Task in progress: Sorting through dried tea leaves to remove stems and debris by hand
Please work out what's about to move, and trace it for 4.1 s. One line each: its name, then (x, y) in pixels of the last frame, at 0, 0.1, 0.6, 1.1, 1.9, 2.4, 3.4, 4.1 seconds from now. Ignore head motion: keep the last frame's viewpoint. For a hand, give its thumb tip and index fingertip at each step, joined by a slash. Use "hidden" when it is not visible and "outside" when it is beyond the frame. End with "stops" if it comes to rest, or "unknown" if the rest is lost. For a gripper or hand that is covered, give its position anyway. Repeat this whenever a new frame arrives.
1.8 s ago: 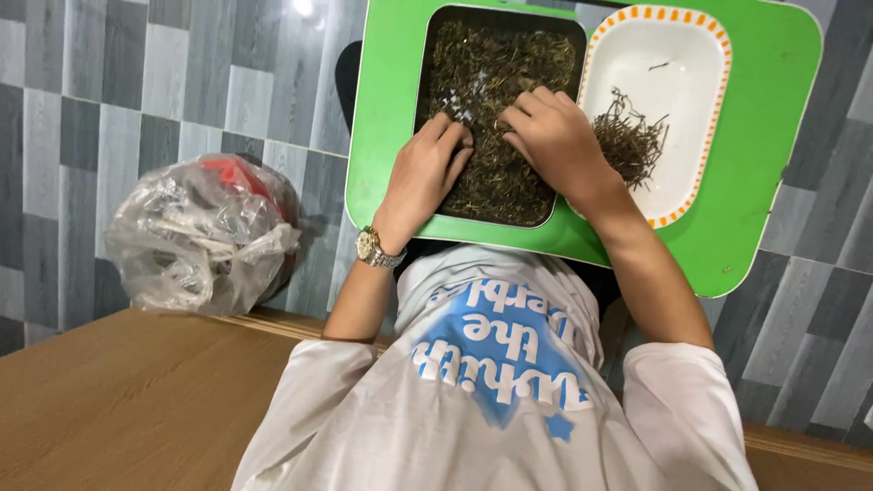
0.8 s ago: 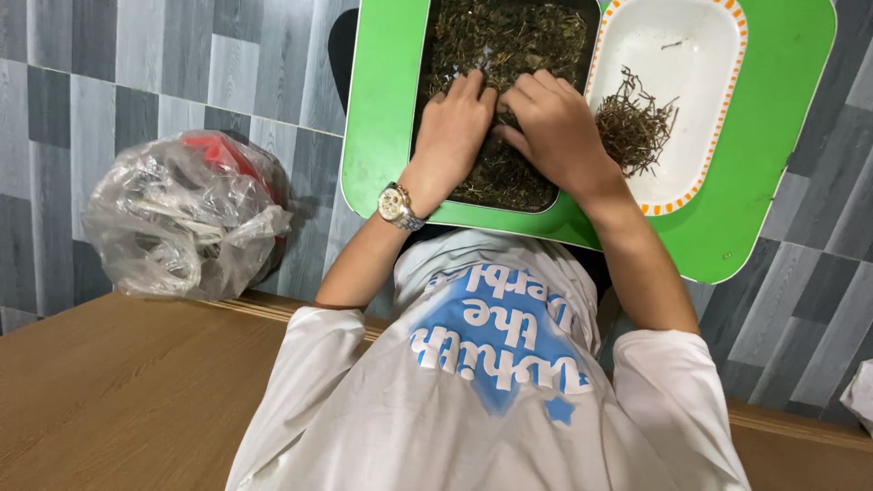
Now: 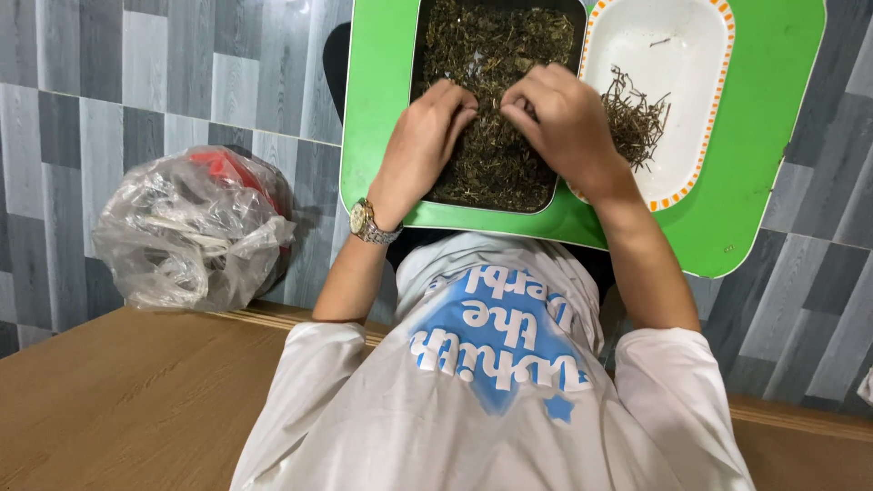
left hand: (472, 112)/(467, 110) (464, 108)/(457, 105) (459, 115)/(460, 108) (461, 118)/(455, 116) (455, 125)/(454, 117) (457, 158)/(452, 156) (442, 125)/(442, 119) (450, 104)/(451, 97)
right hand: (503, 106)/(510, 102) (505, 104)/(513, 94) (501, 102)/(502, 85) (491, 114)/(495, 110) (483, 107)/(487, 104) (464, 153)/(463, 131) (589, 140)/(599, 132) (600, 139)/(600, 129)

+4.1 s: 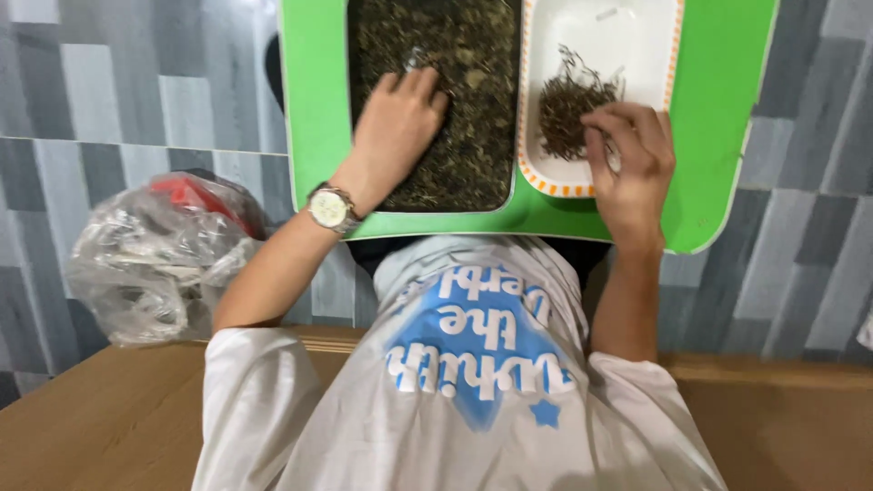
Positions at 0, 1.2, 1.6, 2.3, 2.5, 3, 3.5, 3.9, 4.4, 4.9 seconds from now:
left hand: (424, 108)/(424, 99) (427, 127)/(450, 123) (422, 135)/(438, 133) (451, 134)/(441, 128) (446, 115)/(451, 110) (466, 90)/(463, 76) (442, 101)/(445, 99) (454, 98)/(441, 90) (459, 71)/(464, 57) (446, 92)/(448, 87)
right hand: (587, 132)/(586, 121) (573, 138)/(576, 124) (469, 149)/(471, 134) (533, 133)/(536, 144) (600, 127)/(595, 140) (588, 130)/(594, 132) (587, 148)/(589, 148) (584, 146)/(588, 151) (582, 150)/(586, 150) (585, 141)/(590, 143)

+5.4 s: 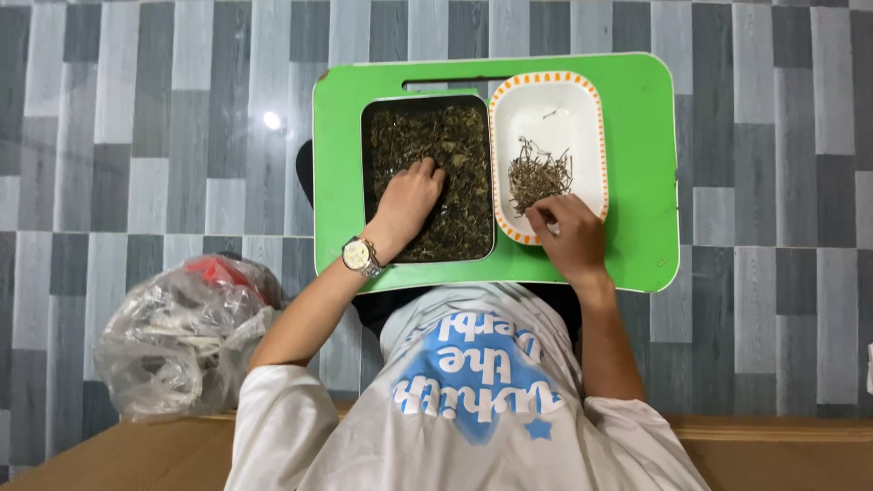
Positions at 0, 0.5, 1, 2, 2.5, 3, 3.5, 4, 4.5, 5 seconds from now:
clump of dried tea leaves: hidden hidden hidden hidden hidden (414, 182) (419, 179) (421, 178) (419, 169) (411, 163)
left hand: (424, 185)/(432, 176) (420, 189)/(424, 187) (429, 222)/(425, 220) (441, 225)/(431, 218) (423, 220)/(409, 180) (412, 214)/(394, 173) (421, 203)/(406, 162) (414, 190)/(408, 168) (404, 178)/(404, 160) (398, 174)/(399, 154)
right hand: (529, 210)/(535, 215) (524, 206)/(530, 211) (426, 215)/(437, 212) (496, 205)/(489, 198) (453, 192)/(460, 150) (436, 192)/(407, 160) (434, 190)/(417, 164) (435, 182)/(427, 164) (441, 177)/(429, 163) (436, 179)/(426, 169)

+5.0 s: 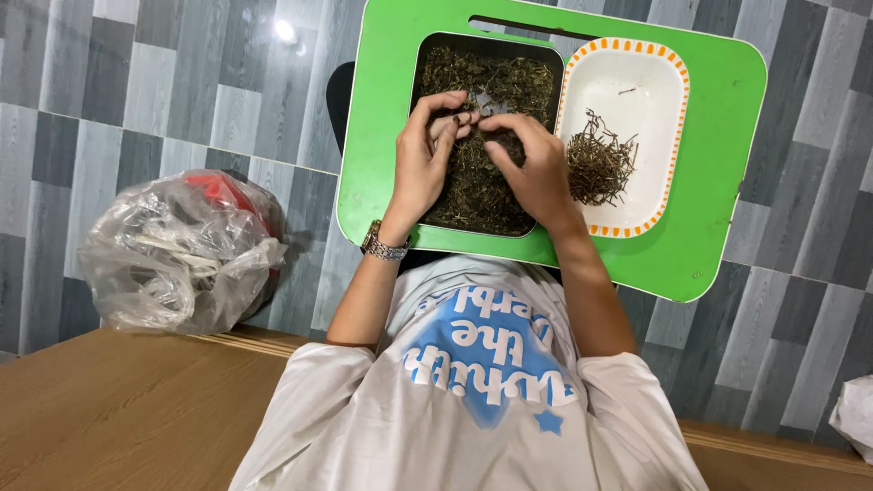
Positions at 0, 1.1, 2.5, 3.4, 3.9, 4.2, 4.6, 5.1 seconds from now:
thin brown tea stem: hidden hidden hidden (483, 170) (483, 174) (482, 174) (481, 176) (533, 177)
left hand: (451, 124)/(459, 102) (446, 153)/(447, 140) (463, 160)/(468, 160) (476, 186)/(484, 182) (478, 181)/(480, 180) (476, 184)/(474, 184) (473, 188)/(472, 188) (462, 168)/(467, 141)
right hand: (494, 139)/(487, 126) (591, 153)/(596, 169) (519, 181)/(525, 183) (489, 177)/(487, 182) (490, 181)/(485, 180) (488, 179)/(488, 181) (491, 183)/(487, 175) (534, 172)/(539, 179)

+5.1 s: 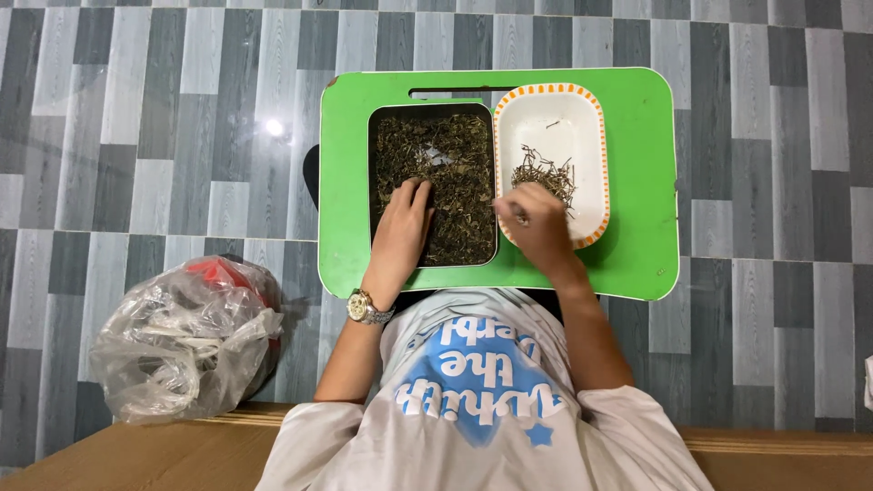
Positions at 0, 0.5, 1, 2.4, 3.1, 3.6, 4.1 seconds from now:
left hand: (430, 209)/(430, 186) (420, 210)/(421, 206) (431, 214)/(421, 216) (438, 210)/(427, 225) (436, 221)/(428, 205) (437, 215)/(428, 219) (434, 227)/(418, 226)
right hand: (495, 202)/(502, 207) (538, 206)/(546, 201) (442, 199)/(439, 188) (434, 219)/(441, 206) (441, 205)/(444, 206) (449, 200)/(452, 199) (502, 202)/(506, 196)

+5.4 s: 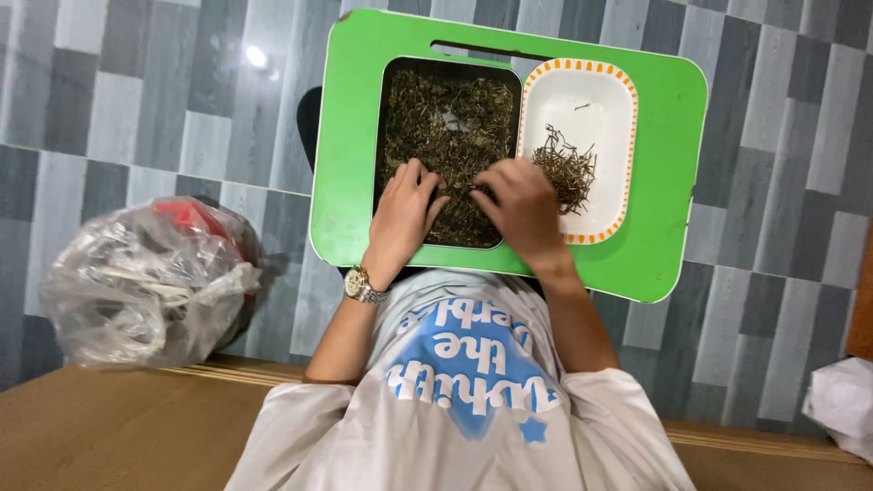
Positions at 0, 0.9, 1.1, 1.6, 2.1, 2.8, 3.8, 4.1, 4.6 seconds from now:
left hand: (446, 198)/(438, 192) (437, 193)/(429, 194) (435, 198)/(435, 189) (437, 202)/(433, 190) (436, 197)/(436, 194) (437, 202)/(432, 193) (434, 203)/(435, 183) (437, 204)/(435, 182) (434, 206)/(437, 172)
right hand: (475, 191)/(477, 183) (457, 187)/(463, 187) (455, 186)/(460, 187) (570, 176)/(583, 185) (457, 201)/(464, 196) (448, 196)/(449, 190) (561, 180)/(576, 193) (462, 205)/(469, 181) (441, 199)/(442, 168)

